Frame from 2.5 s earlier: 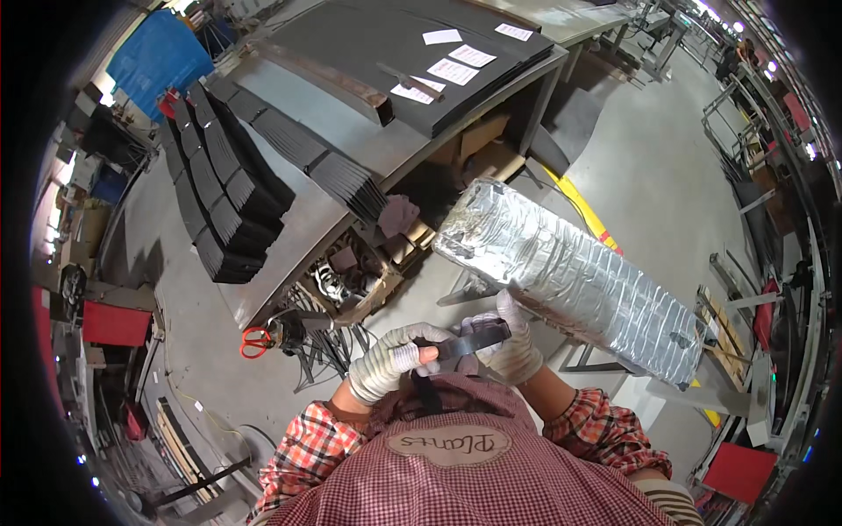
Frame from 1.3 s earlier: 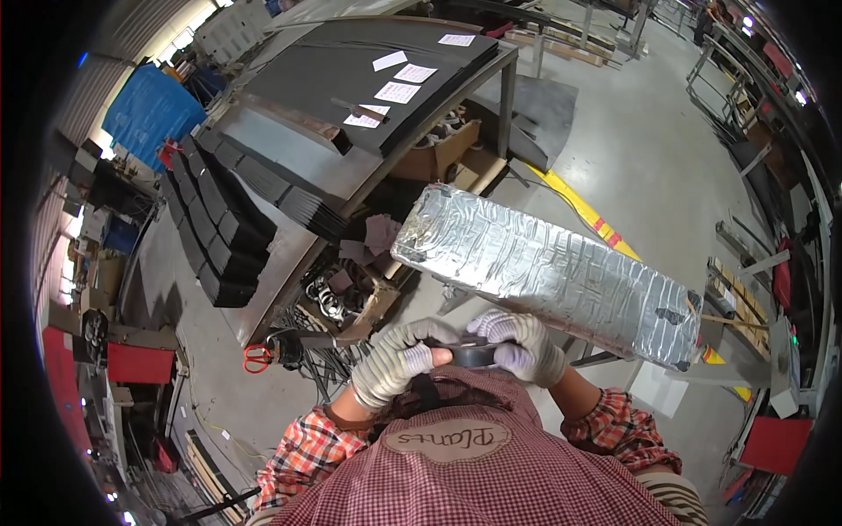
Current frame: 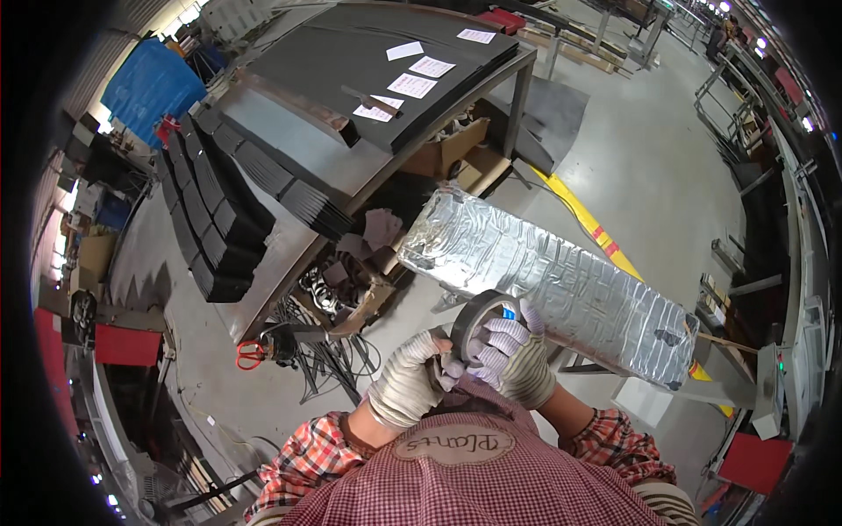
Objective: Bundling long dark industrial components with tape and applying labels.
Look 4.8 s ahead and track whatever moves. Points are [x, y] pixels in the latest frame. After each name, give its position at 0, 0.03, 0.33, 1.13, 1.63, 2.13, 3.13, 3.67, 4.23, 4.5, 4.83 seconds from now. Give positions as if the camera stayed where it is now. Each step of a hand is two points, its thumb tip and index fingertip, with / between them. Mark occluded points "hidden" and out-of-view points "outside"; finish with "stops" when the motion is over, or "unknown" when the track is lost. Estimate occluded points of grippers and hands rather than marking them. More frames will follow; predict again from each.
black tape roll: [484, 326] [483, 325] [474, 291] [474, 187] hidden hidden [491, 160] [481, 125] [463, 127] [487, 122] [455, 125]
stack of long black strips: [322, 88] [322, 88] [322, 88] [322, 88] [322, 88] [322, 88] [332, 98] [334, 118] [350, 116] [368, 126] [371, 123]
white label with red print: [379, 108] [379, 108] [379, 108] [379, 108] [379, 108] [379, 108] [373, 115] [386, 126] [399, 139] [426, 149] [416, 132]
left hand: [447, 339]/[465, 333] [446, 339]/[465, 332] [440, 308]/[456, 287] [396, 233]/[389, 211] [388, 121]/[357, 112] [392, 122]/[358, 115] [392, 133]/[378, 109] [394, 121]/[373, 103] [409, 164]/[403, 168] [436, 178]/[415, 184] [435, 127]/[432, 128]
right hand: [475, 368]/[475, 353] [475, 367]/[475, 351] [467, 338]/[468, 320] [464, 215]/[469, 200] [513, 176]/[510, 178] [527, 180]/[516, 182] [492, 160]/[489, 166] [473, 126]/[468, 133] [444, 146]/[461, 150] [481, 146]/[488, 148] [473, 157]/[463, 149]

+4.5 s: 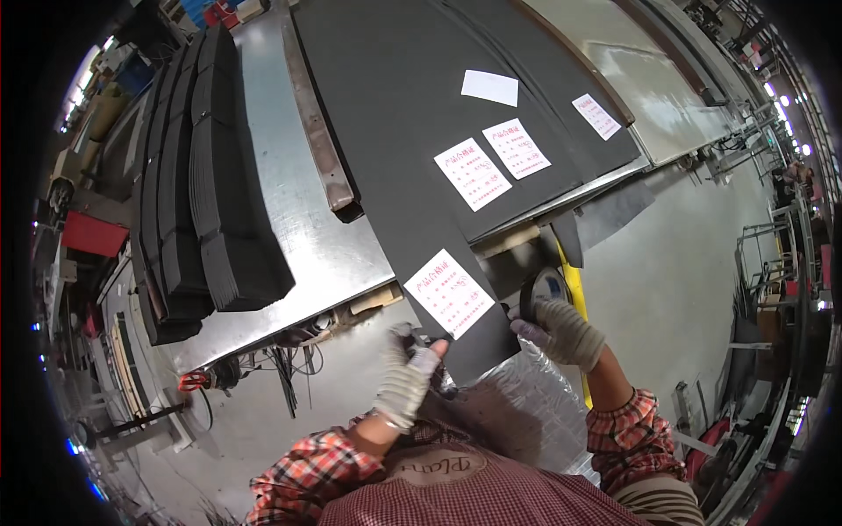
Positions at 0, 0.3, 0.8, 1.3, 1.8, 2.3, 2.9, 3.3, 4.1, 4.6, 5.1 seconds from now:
black tape roll: [543, 296] [499, 315] [510, 262] [490, 278] [471, 295] [490, 267] [484, 290] [470, 336] [374, 299] [495, 262] [476, 280]
stack of long black strips: [391, 197] [393, 206] [393, 206] [393, 206] [393, 206] [393, 206] [414, 228] [424, 244] [424, 244] [424, 244] [436, 281]
white label with red print: [449, 293] [442, 290] [442, 290] [442, 290] [442, 290] [450, 287] [466, 322] [525, 420] [525, 420] [525, 420] [537, 449]
left hand: [441, 345]/[414, 326] [470, 320]/[466, 309] [396, 333]/[392, 336] [418, 318]/[430, 320] [471, 299]/[458, 285] [483, 310]/[461, 260] [460, 336]/[427, 301] [411, 335]/[391, 337] [372, 306]/[387, 308] [474, 303]/[451, 255] [464, 373]/[438, 333]
right hand: [516, 334]/[525, 329] [494, 372]/[490, 344] [511, 271]/[519, 268] [462, 320]/[484, 263] [467, 327]/[503, 261] [492, 278]/[491, 273] [483, 308]/[500, 290] [506, 403]/[423, 327] [434, 332]/[462, 259] [497, 281]/[495, 270] [496, 343]/[505, 312]

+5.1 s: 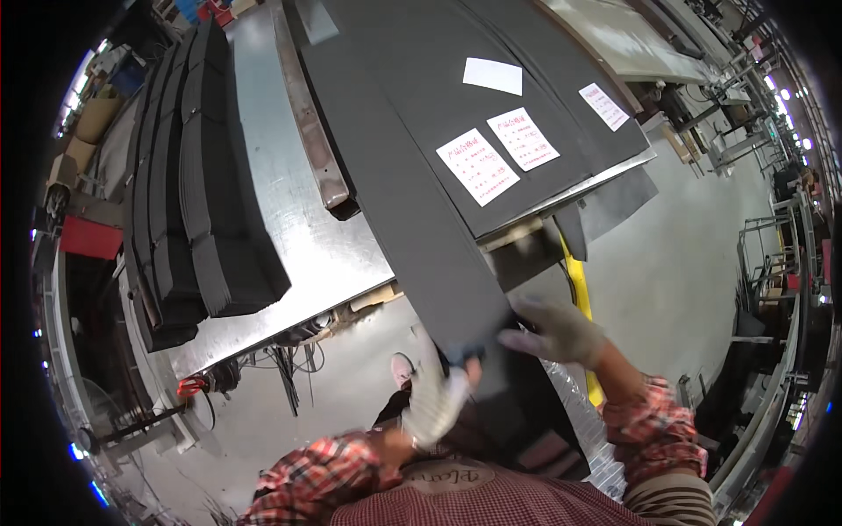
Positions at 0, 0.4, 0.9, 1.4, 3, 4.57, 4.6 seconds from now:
black tape roll: [487, 278] [461, 307] [513, 275] [471, 273] [542, 262] [368, 305] [379, 300]
stack of long black strips: [441, 276] [476, 321] [476, 321] [476, 321] [476, 321] [501, 383] [506, 386]
left hand: [472, 374]/[444, 331] [439, 348]/[424, 338] [422, 313]/[446, 319] [476, 283]/[464, 269] [372, 184]/[293, 168] [384, 307]/[398, 307] [382, 305]/[394, 303]
right hand: [507, 343]/[515, 309] [509, 421]/[434, 334] [492, 281]/[472, 271] [458, 333]/[475, 270] [542, 250]/[533, 251] [440, 325]/[472, 250] [443, 328]/[476, 251]

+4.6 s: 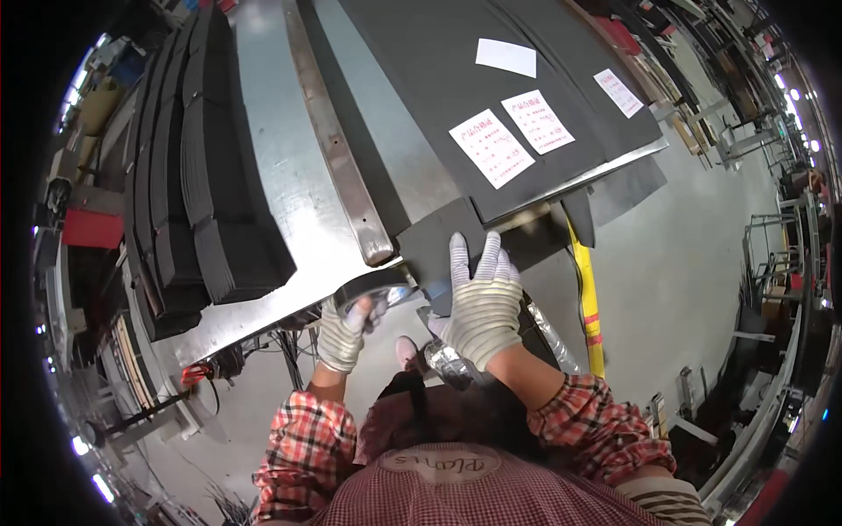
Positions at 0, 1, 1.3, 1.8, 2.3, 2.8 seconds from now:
black tape roll: [372, 291] [534, 278] [578, 325] [632, 438] [541, 290] [579, 267]
stack of long black strips: [504, 375] [493, 357] [493, 357] [448, 312] [227, 176] [231, 134]
stack of long black strips: [432, 74] [432, 74] [432, 74] [432, 74] [432, 74] [429, 39]
long rusty metal bar: [329, 131] [315, 98] [351, 38] [357, 44] stops
left hand: [376, 295]/[388, 293] [352, 188]/[329, 159] [391, 108]/[367, 92] [444, 331]/[493, 297] [245, 226]/[280, 176] [472, 179]/[463, 128]
right hand: [438, 317]/[471, 238] [543, 254]/[533, 255] [589, 333]/[568, 301] [583, 490]/[608, 441] [529, 289]/[534, 269] [576, 251]/[567, 258]

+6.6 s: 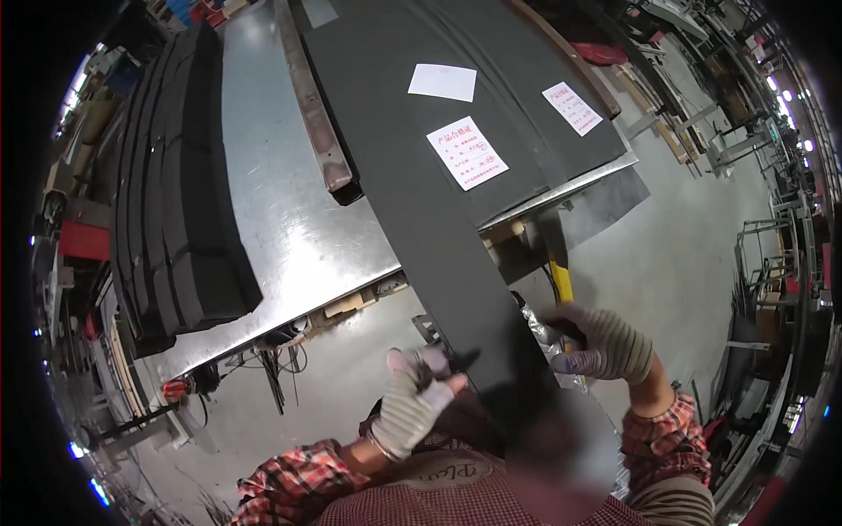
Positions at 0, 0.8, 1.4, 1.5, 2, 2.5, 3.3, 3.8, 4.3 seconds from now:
black tape roll: [566, 337] [511, 301] [469, 274] [510, 260] [523, 270] [515, 316] [368, 301] [476, 278] [567, 270]
stack of long black strips: [428, 243] [419, 224] [419, 224] [419, 224] [437, 254] [462, 280] [469, 308] [482, 314] [510, 294]
left hand: [470, 376]/[461, 362] [416, 305]/[431, 300] [473, 291]/[459, 248] [484, 290]/[462, 240] [466, 316]/[421, 280] [414, 336]/[397, 333] [378, 308]/[389, 314] [494, 295]/[473, 248] [488, 297]/[466, 240]
right hand: [544, 383]/[533, 329] [454, 301]/[467, 252] [472, 294]/[467, 256] [508, 266]/[502, 251] [489, 310]/[507, 280] [537, 361]/[465, 306] [439, 324]/[469, 250] [503, 282]/[493, 245] [535, 265]/[537, 269]

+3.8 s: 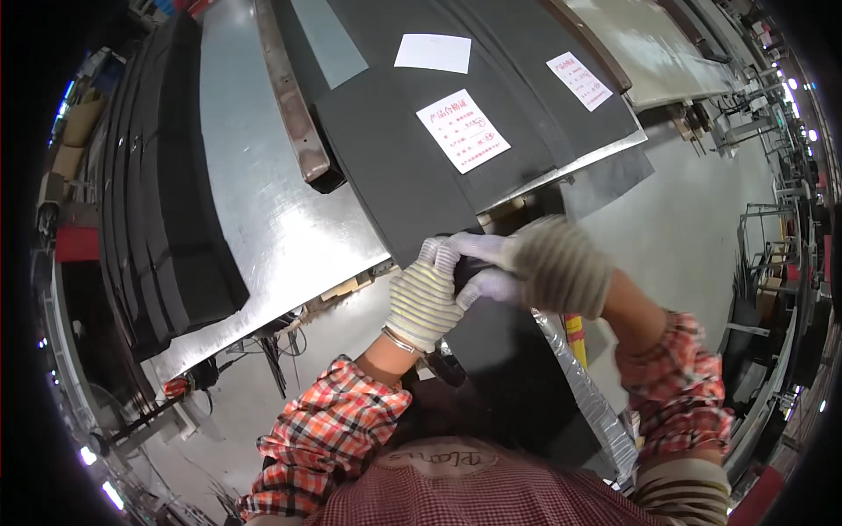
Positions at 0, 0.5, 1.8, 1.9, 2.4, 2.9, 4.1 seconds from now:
black tape roll: [471, 270] [566, 251] [597, 370] [598, 371] [605, 378] [547, 244] [464, 259]
stack of long black strips: [478, 309] [509, 290] [494, 357] stops
long rusty metal bar: [288, 89] [288, 89] [282, 84] [287, 105] [292, 115] [311, 139] [311, 139]
left hand: [491, 288]/[467, 237] [484, 290]/[459, 229] [345, 140]/[332, 130] [354, 180]/[334, 156] [378, 202]/[336, 181] [359, 298]/[347, 309] [467, 270]/[447, 225]
right hand: [500, 274]/[489, 232] [532, 246]/[534, 249] [587, 370]/[591, 371] [594, 402]/[599, 408] [616, 367]/[605, 367] [525, 283]/[460, 226] [473, 285]/[472, 221]

